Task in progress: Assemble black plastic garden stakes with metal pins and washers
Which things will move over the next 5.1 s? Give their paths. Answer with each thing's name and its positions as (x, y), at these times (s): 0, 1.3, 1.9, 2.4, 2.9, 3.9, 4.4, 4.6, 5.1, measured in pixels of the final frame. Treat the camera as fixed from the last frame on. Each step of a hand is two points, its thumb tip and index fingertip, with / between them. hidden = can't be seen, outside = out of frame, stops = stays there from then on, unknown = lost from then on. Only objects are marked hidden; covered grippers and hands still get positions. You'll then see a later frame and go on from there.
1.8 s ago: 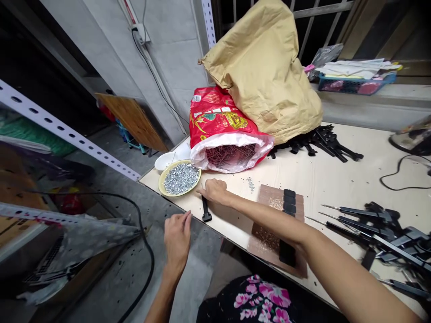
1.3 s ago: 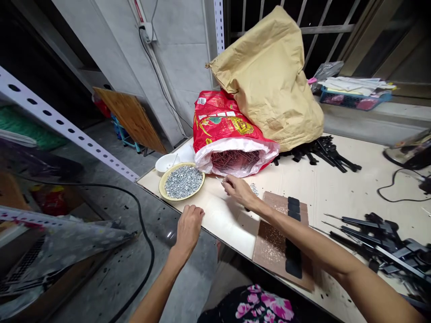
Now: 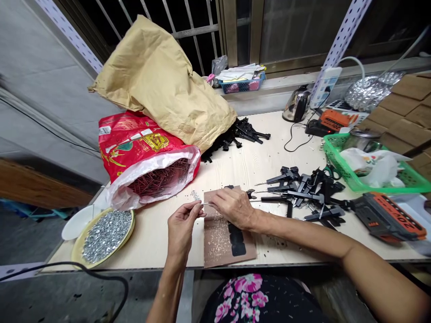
black plastic stake with metal pin: (241, 196) (272, 198) hidden hidden hidden hidden hidden hidden hidden
bunch of black stakes with metal pins: (306, 191) (306, 191) (306, 191) (306, 191) (306, 191) (299, 182) (296, 179) (296, 179) (297, 173)
left hand: (201, 206)/(200, 203) (207, 203)/(209, 197) (213, 210)/(212, 202) (213, 209)/(212, 202) (226, 205)/(222, 196) (288, 187)/(286, 182) unknown
right hand: (211, 204)/(215, 203) (231, 199)/(230, 199) (241, 205)/(243, 210) (239, 215)/(242, 218) (250, 207)/(247, 207) (322, 175)/(335, 178) (322, 171)/(326, 173) (321, 168)/(325, 171) (323, 162)/(321, 165)

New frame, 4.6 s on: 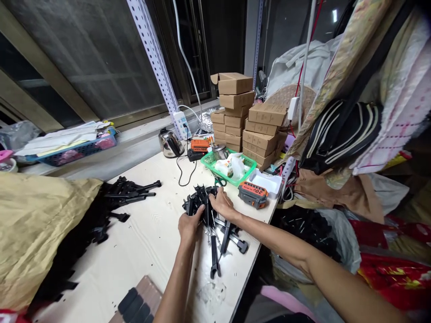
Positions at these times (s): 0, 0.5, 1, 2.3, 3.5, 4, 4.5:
bunch of black stakes with metal pins: (207, 212) (203, 206) (199, 199) (312, 202) (305, 232) stops
left hand: (203, 207)/(197, 212) (202, 199)/(199, 201) (199, 197)/(200, 198) (322, 218)/(300, 206) (306, 265)/(299, 247) (302, 260)/(308, 262) (310, 272)/(317, 270)
right hand: (211, 195)/(217, 192) (208, 190)/(211, 191) (205, 188)/(205, 187) (356, 222)/(333, 205) (312, 201)/(303, 193) (310, 195)/(304, 190) (303, 208)/(304, 197)

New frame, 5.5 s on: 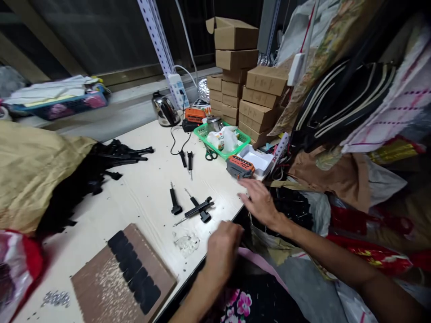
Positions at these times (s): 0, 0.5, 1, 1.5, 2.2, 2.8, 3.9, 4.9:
black plastic stake with metal pin: (175, 201) (167, 198) (154, 199) (242, 192) hidden hidden hidden hidden
black plastic stake with metal pin: (198, 209) (199, 196) (161, 211) hidden hidden hidden hidden hidden
black plastic stake with metal pin: (201, 212) (200, 192) (159, 215) hidden hidden hidden hidden hidden
black plastic stake with metal pin: (190, 161) (190, 161) (183, 161) (250, 163) hidden hidden hidden hidden
black plastic stake with metal pin: (182, 159) (182, 159) (177, 158) (242, 157) hidden hidden hidden hidden
handful of black plastic stakes: hidden hidden hidden hidden hidden (93, 164) (107, 178) (58, 236)
small cluster of black plastic stakes: hidden hidden hidden hidden hidden (101, 165) (124, 190) (123, 190)
left hand: (238, 231)/(240, 235) (168, 200)/(166, 204) (156, 195)/(154, 201) (247, 199)/(240, 199) (270, 254)/(275, 237) (90, 228)/(94, 222) (92, 209)/(105, 208) (82, 222)/(83, 217)
right hand: (241, 197)/(237, 184) (203, 200)/(203, 195) (176, 166)/(181, 155) (253, 177)/(250, 149) (280, 208)/(283, 199) (101, 188)/(102, 182) (121, 182)/(115, 182) (113, 181)/(117, 182)

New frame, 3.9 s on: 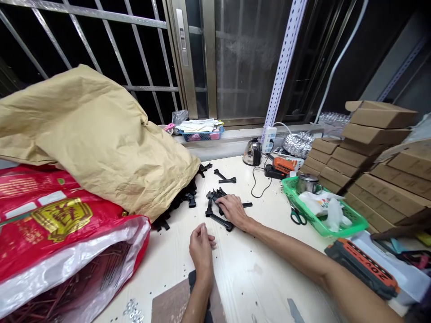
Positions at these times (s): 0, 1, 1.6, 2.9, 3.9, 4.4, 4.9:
handful of black plastic stakes: (219, 199) (190, 245) (196, 238) (155, 272) outside outside outside
small cluster of black plastic stakes: (221, 214) (222, 214) (227, 225) stops
left hand: (205, 226)/(204, 225) (198, 235)/(197, 229) (205, 229)/(203, 221) (180, 252)/(177, 246) outside unknown
right hand: (222, 205)/(217, 203) (222, 204)/(220, 204) (209, 221)/(211, 224) (218, 197)/(216, 186) unknown

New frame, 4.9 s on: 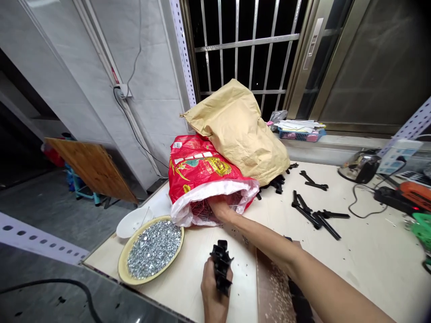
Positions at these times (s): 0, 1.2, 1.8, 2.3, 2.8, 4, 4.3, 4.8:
handful of black plastic stakes: (221, 266) (211, 266) (208, 267) (201, 262) (215, 257) (200, 265) (198, 252) (209, 244)
handful of thin metal pins: (206, 210) (229, 231) (229, 238) stops
left hand: (228, 265)/(223, 261) (227, 263)/(219, 252) (222, 267)/(215, 256) (221, 262)/(215, 247) (223, 262)/(218, 251) (220, 257)/(211, 242) (219, 254)/(210, 239) (226, 247)/(219, 237)
right hand: (207, 204)/(206, 198) (242, 231)/(240, 231) (229, 227)/(226, 224) (239, 239)/(233, 231) (231, 242)/(231, 236) (232, 217)/(230, 217) (227, 227)/(227, 227) (226, 204)/(224, 192)

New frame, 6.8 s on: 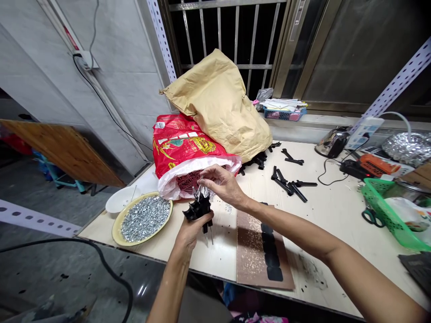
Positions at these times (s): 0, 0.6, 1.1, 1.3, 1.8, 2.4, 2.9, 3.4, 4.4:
handful of black plastic stakes: (199, 210) (187, 208) (189, 210) (195, 208) (202, 204) (211, 191) (229, 186) (243, 181) (245, 182)
left hand: (214, 212)/(208, 205) (204, 213)/(198, 205) (205, 213)/(199, 206) (210, 212)/(204, 206) (216, 210)/(210, 203) (219, 187)/(216, 184) (240, 189)/(234, 189) (250, 187)/(244, 179) (260, 180)/(251, 175)
right hand: (201, 183)/(202, 175) (209, 188)/(210, 189) (209, 185)/(207, 184) (201, 180)/(201, 174) (196, 189)/(195, 190) (218, 195)/(210, 189) (232, 192)/(231, 185) (246, 185)/(245, 178) (293, 182)/(288, 181)

